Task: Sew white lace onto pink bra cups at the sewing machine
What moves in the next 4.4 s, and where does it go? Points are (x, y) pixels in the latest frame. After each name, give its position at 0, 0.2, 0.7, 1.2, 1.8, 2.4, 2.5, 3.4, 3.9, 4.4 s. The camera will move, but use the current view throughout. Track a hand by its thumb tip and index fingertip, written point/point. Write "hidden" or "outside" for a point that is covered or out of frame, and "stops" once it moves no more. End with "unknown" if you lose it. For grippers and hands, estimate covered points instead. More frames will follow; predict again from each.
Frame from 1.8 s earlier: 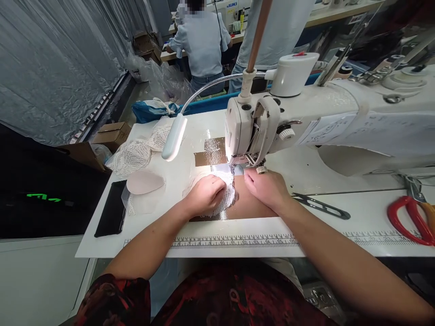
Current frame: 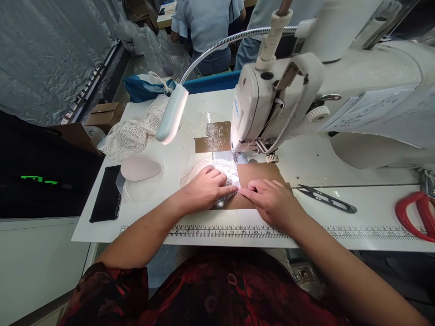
pink bra cup with white lace: (212, 181) (213, 181) (212, 180) (211, 182) (208, 167) (208, 159) (207, 155) (220, 186) (220, 186) (217, 178)
left hand: (224, 191)/(237, 189) (225, 191)/(238, 189) (226, 186)/(237, 180) (223, 184)/(235, 176) (221, 174)/(233, 165) (223, 171)/(235, 168) (222, 168)/(233, 162) (227, 175)/(224, 173) (232, 181)/(236, 169) (225, 175)/(233, 174)
right hand: (255, 196)/(240, 193) (257, 193)/(241, 191) (251, 193)/(240, 191) (251, 193)/(241, 192) (246, 181)/(239, 182) (249, 176)/(237, 171) (249, 174)/(236, 168) (250, 173)/(239, 171) (247, 176)/(236, 173) (245, 181)/(235, 180)

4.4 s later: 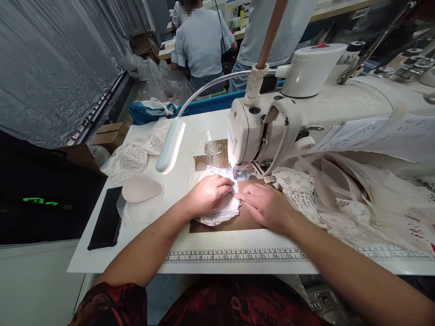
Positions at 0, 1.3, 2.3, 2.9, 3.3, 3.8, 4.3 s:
pink bra cup with white lace: (217, 197) (216, 187) (213, 179) (214, 176) (215, 178) stops
left hand: (226, 194)/(233, 192) (226, 193)/(235, 185) (233, 201)/(237, 189) (232, 196)/(236, 186) (231, 195)/(235, 186) (232, 200)/(233, 191) (231, 203)/(233, 190)
right hand: (246, 199)/(236, 198) (245, 192)/(237, 189) (245, 190)/(235, 185) (247, 190)/(237, 186) (247, 189)/(239, 186) (243, 190)/(242, 193) (267, 269)/(281, 274)

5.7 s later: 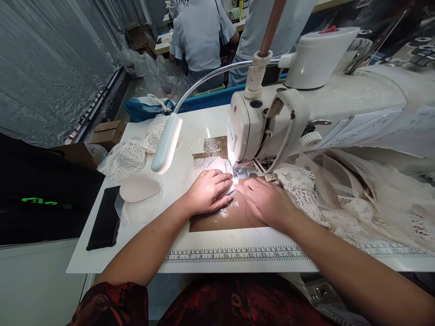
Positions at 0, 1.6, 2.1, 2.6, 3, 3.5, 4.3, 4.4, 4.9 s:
pink bra cup with white lace: (214, 177) (202, 166) (197, 160) stops
pink bra cup with white lace: (140, 189) (140, 189) (155, 198) (232, 207) (234, 210) (232, 209) (220, 201) stops
left hand: (233, 198)/(233, 184) (204, 169)/(198, 156) (148, 194)/(145, 196) (226, 197)/(234, 183) (224, 185)/(230, 180) (235, 200)/(235, 185) (233, 204)/(236, 187) (236, 206)/(236, 188) (233, 203)/(235, 188)

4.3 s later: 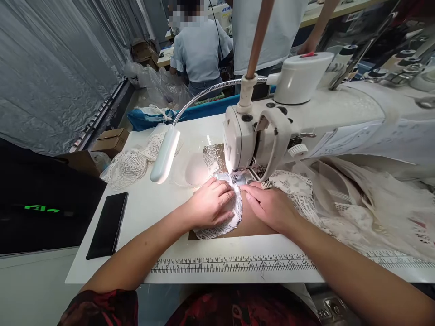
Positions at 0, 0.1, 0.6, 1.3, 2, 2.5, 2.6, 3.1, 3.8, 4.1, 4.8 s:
pink bra cup with white lace: (220, 208) (220, 208) (218, 209) (215, 201) (216, 196) (217, 191) (216, 190) (214, 187) (213, 184) stops
left hand: (232, 212)/(235, 194) (234, 214)/(235, 196) (231, 210)/(234, 196) (228, 205)/(238, 195) (227, 201)/(236, 190) (226, 195)/(234, 188) (226, 194)/(234, 186) (226, 200)/(233, 187) (224, 205)/(233, 194) (227, 203)/(234, 190) (230, 208)/(230, 192)
right hand: (250, 194)/(240, 188) (251, 195)/(240, 188) (247, 198)/(237, 197) (249, 194)/(238, 190) (245, 194)/(236, 191) (245, 195)/(236, 193) (244, 194)/(236, 192) (244, 194)/(235, 192) (247, 198)/(235, 195) (250, 198)/(236, 192) (248, 201)/(238, 198)

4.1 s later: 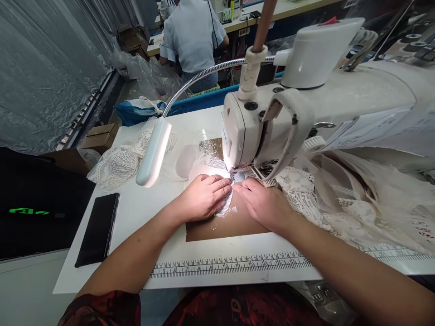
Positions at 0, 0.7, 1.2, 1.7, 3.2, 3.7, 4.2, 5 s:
pink bra cup with white lace: (209, 181) (209, 181) (209, 180) (209, 179) (209, 179) (208, 177) (205, 170) (205, 189)
left hand: (225, 202)/(232, 188) (229, 206)/(229, 189) (224, 198)/(222, 200) (223, 206)/(231, 202) (230, 199)/(232, 191) (229, 195)/(232, 183) (224, 187)/(228, 177) (225, 203)/(220, 207)
right hand: (249, 195)/(235, 189) (248, 198)/(237, 195) (244, 203)/(232, 201) (248, 210)/(236, 211) (248, 205)/(237, 205) (247, 198)/(236, 194) (250, 194)/(234, 187) (248, 196)/(240, 191)

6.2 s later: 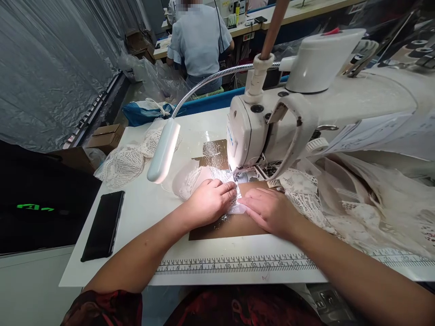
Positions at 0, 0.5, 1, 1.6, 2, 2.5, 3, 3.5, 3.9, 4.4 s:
pink bra cup with white lace: (209, 187) (207, 182) (200, 175) (196, 175) (192, 176) (185, 176) (218, 221) (212, 217) (211, 229) (214, 235)
black thread snips: hidden hidden hidden hidden (336, 218) (317, 211) (319, 226) (372, 250) (254, 215) (231, 204)
bundle of cream lace and tulle garments: (352, 197) (352, 197) (352, 197) (352, 197) (357, 181) (352, 188) stops
left hand: (232, 201)/(235, 194) (224, 196)/(234, 186) (220, 186)/(228, 177) (220, 186)/(220, 174) (218, 185)/(219, 174) (206, 180)/(210, 179) (226, 227)/(232, 201) (213, 201)/(214, 193) (219, 206)/(218, 205) (221, 210)/(225, 207)
right hand: (245, 203)/(241, 204) (248, 201)/(239, 199) (247, 197)/(234, 190) (264, 220)/(257, 218) (335, 187)/(320, 172) (342, 232)/(323, 222) (333, 230)/(313, 218) (362, 240)/(351, 239) (256, 225)/(242, 219) (232, 211)/(224, 200)

